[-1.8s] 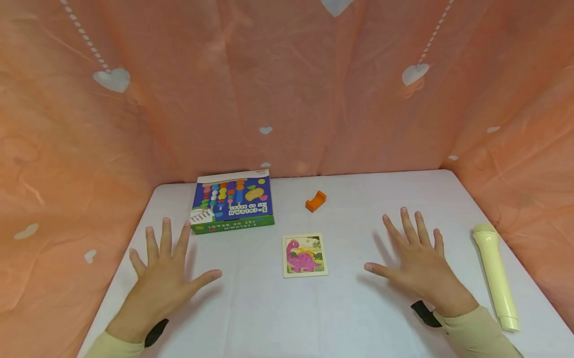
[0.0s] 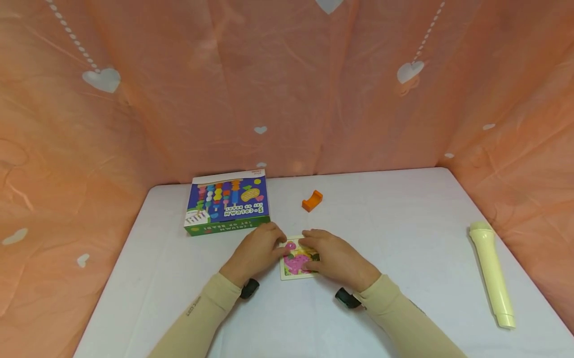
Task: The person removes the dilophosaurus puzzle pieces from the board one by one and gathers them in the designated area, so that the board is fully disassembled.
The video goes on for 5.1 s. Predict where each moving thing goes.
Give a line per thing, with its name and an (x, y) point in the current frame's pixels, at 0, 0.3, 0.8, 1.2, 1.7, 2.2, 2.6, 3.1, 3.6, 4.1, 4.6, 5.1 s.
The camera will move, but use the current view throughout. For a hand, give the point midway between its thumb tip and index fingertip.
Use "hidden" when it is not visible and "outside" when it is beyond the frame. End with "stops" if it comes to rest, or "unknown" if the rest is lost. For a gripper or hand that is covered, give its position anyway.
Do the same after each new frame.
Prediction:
pink dinosaur head puzzle piece: (291, 247) (291, 247) (291, 247) (291, 245) (289, 246) (287, 247) (237, 248) (212, 256) stops
left hand: (285, 247) (285, 247) (285, 247) (286, 246) (284, 245) (279, 240) (233, 243) (210, 251) (208, 252) (244, 249) (295, 247) (297, 246)

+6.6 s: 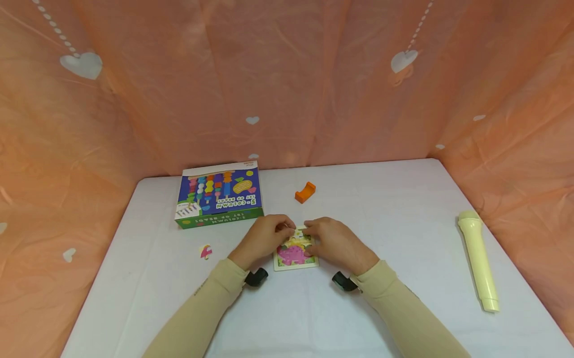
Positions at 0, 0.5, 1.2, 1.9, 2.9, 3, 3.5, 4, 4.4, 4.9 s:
pale yellow sky puzzle piece: (298, 236) (296, 235) (295, 235) (236, 240) hidden hidden (225, 244) stops
left hand: (291, 231) (291, 234) (290, 231) (231, 235) (245, 235) (260, 234) (299, 234) (302, 236) (303, 236) (302, 232)

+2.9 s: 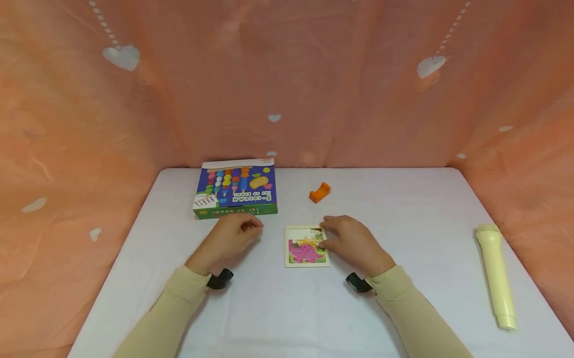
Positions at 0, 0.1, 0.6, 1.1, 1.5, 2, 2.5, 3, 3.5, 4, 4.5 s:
dark tree corner puzzle piece: (317, 234) (317, 234) (317, 234) (317, 234) (317, 234) (319, 233) (319, 235) (309, 230) (263, 229) (260, 232) (259, 233)
left hand: (258, 229) (273, 229) (312, 233) (314, 236) (315, 235) (315, 231) (313, 228) (306, 224) (260, 222) (256, 226) (255, 225)

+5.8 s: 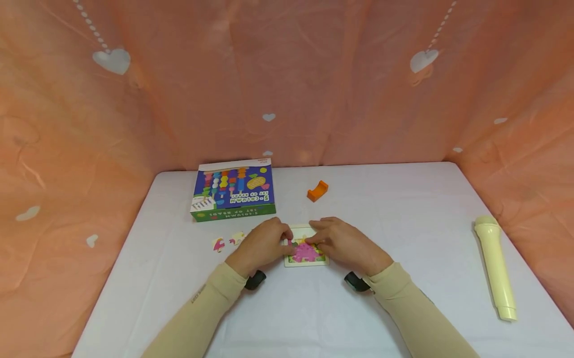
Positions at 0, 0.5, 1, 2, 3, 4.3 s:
pink dinosaur neck puzzle piece: (295, 245) (294, 243) (294, 243) (293, 242) (227, 256) (224, 256)
left hand: (290, 247) (291, 247) (291, 246) (284, 239) (220, 255) (301, 240)

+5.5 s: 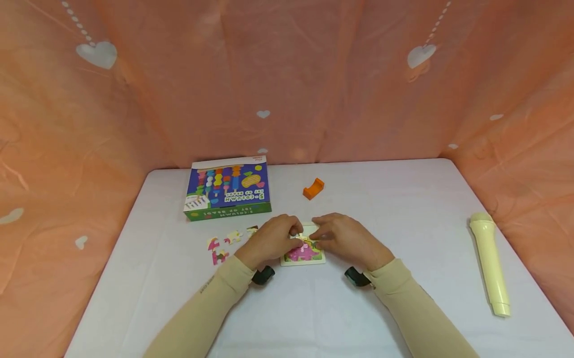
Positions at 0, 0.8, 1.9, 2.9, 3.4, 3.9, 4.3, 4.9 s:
pink and yellow puzzle piece: (304, 242) (303, 242) (239, 256) stops
left hand: (299, 238) (300, 234) (234, 246) (292, 238) (308, 243) (309, 243) (309, 243) (311, 239)

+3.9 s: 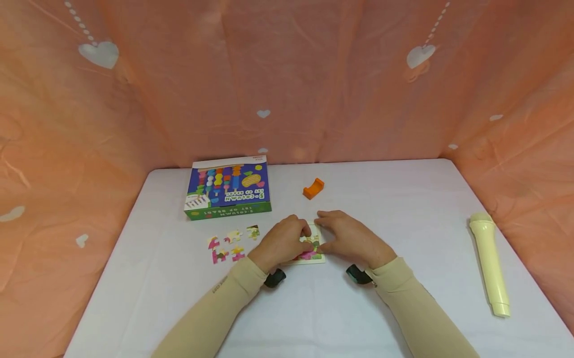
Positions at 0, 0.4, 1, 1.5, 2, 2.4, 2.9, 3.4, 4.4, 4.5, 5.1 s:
green and yellow puzzle piece: (314, 241) (313, 241) (315, 242) (312, 240) (266, 237) (259, 246) (256, 248) hidden hidden hidden hidden
left hand: (308, 243) (309, 243) (310, 239) (306, 235) (261, 233) (253, 241) (250, 244) (267, 242) (288, 253) (288, 253) (289, 248)
right hand: (313, 236) (313, 236) (314, 235) (313, 236) (313, 236) (308, 242) (306, 247) (300, 240) stops

